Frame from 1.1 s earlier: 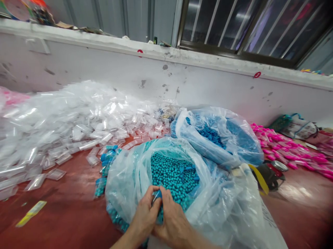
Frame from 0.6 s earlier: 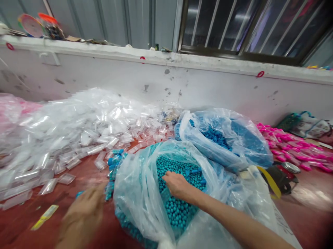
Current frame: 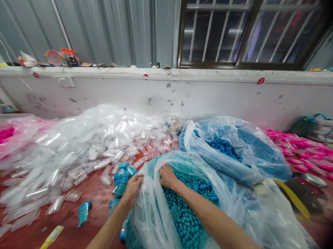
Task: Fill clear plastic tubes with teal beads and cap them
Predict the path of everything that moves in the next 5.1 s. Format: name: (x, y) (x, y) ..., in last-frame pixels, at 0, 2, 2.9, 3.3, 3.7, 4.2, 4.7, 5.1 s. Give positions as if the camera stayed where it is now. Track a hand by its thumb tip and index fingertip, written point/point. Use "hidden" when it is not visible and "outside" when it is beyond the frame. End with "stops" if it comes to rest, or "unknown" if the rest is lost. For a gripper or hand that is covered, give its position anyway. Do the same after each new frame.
clear plastic tube: hidden hidden (160, 190) (167, 190) (173, 189) (171, 192) (175, 194) (177, 196)
left hand: (145, 178)/(144, 176) (147, 202)/(157, 195) (167, 190)/(166, 194) unknown
right hand: (157, 179)/(155, 170) (162, 195)/(160, 191) (179, 179)/(175, 175) (180, 178)/(179, 180) (182, 180)/(179, 182) (197, 189)/(194, 185) (187, 189)/(181, 182) (185, 189)/(177, 190)

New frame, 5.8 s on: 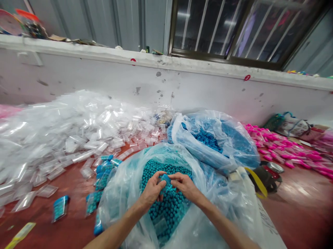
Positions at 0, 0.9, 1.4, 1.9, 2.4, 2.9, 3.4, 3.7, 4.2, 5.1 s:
clear plastic tube: (164, 185) (165, 190) (136, 190) (111, 208) (77, 231) stops
blue tube cap: (166, 178) (166, 182) (142, 186) (118, 201) (88, 220) stops
clear plastic tube: (161, 226) (161, 226) (161, 226) (158, 216) (163, 210) (163, 189) (165, 189) (164, 191) (164, 193) (164, 195)
blue tube cap: hidden hidden hidden hidden hidden hidden hidden hidden (179, 179) (174, 187)
left hand: (169, 181)/(167, 176) (170, 185)/(170, 181) (144, 190)/(144, 181) (123, 204)/(127, 189) (164, 220)/(164, 212) (164, 195)/(162, 185) (170, 197)/(169, 187) (169, 197)/(169, 189) (168, 196)/(167, 193) (169, 187)/(166, 190)
right hand: (172, 182)/(167, 181) (161, 203)/(166, 179) (167, 199)/(165, 181) (163, 219)/(161, 213) (172, 180)/(169, 176) (168, 173)/(166, 178) (189, 177)/(185, 177) (191, 177)/(187, 177) (180, 182)/(178, 179) (180, 190)/(168, 190)

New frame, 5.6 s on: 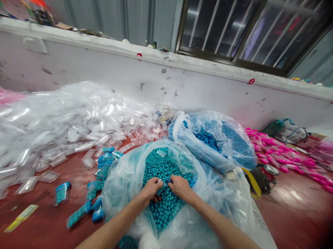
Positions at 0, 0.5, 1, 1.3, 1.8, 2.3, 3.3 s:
clear plastic tube: (161, 189) (161, 187) (163, 183) (161, 185) (160, 187) (157, 191) (154, 204)
blue tube cap: (170, 183) (163, 178) (165, 175) (163, 178) (163, 180) (160, 186) (154, 193)
left hand: (165, 180)/(162, 185) (166, 178)/(162, 185) (168, 178)/(165, 171) (167, 178)/(165, 173) (166, 182)/(165, 178) (162, 190)/(164, 181) (159, 196)/(159, 193)
right hand: (170, 182)/(171, 183) (166, 181)/(160, 175) (169, 176)/(165, 177) (169, 180)/(164, 183) (168, 182)/(167, 171) (168, 178)/(170, 179) (148, 217)/(151, 188)

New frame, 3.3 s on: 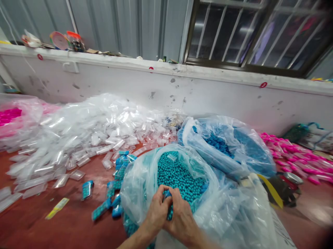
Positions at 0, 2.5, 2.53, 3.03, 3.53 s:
clear bead tube with blue cap: hidden (119, 161) (118, 161) (126, 167) (131, 173)
clear bead tube with blue cap: (131, 158) (131, 158) (131, 158) (131, 169) (134, 173)
clear bead tube with blue cap: hidden (106, 170) (106, 170) (104, 174) (107, 179)
left hand: (173, 196)/(172, 194) (125, 169)/(129, 164) (125, 169)/(129, 164) (123, 171)/(127, 166) (126, 185)/(128, 175)
right hand: (162, 216)/(165, 189) (126, 167)/(124, 166) (125, 165)/(123, 164) (126, 163)/(122, 162) (133, 166)/(128, 167)

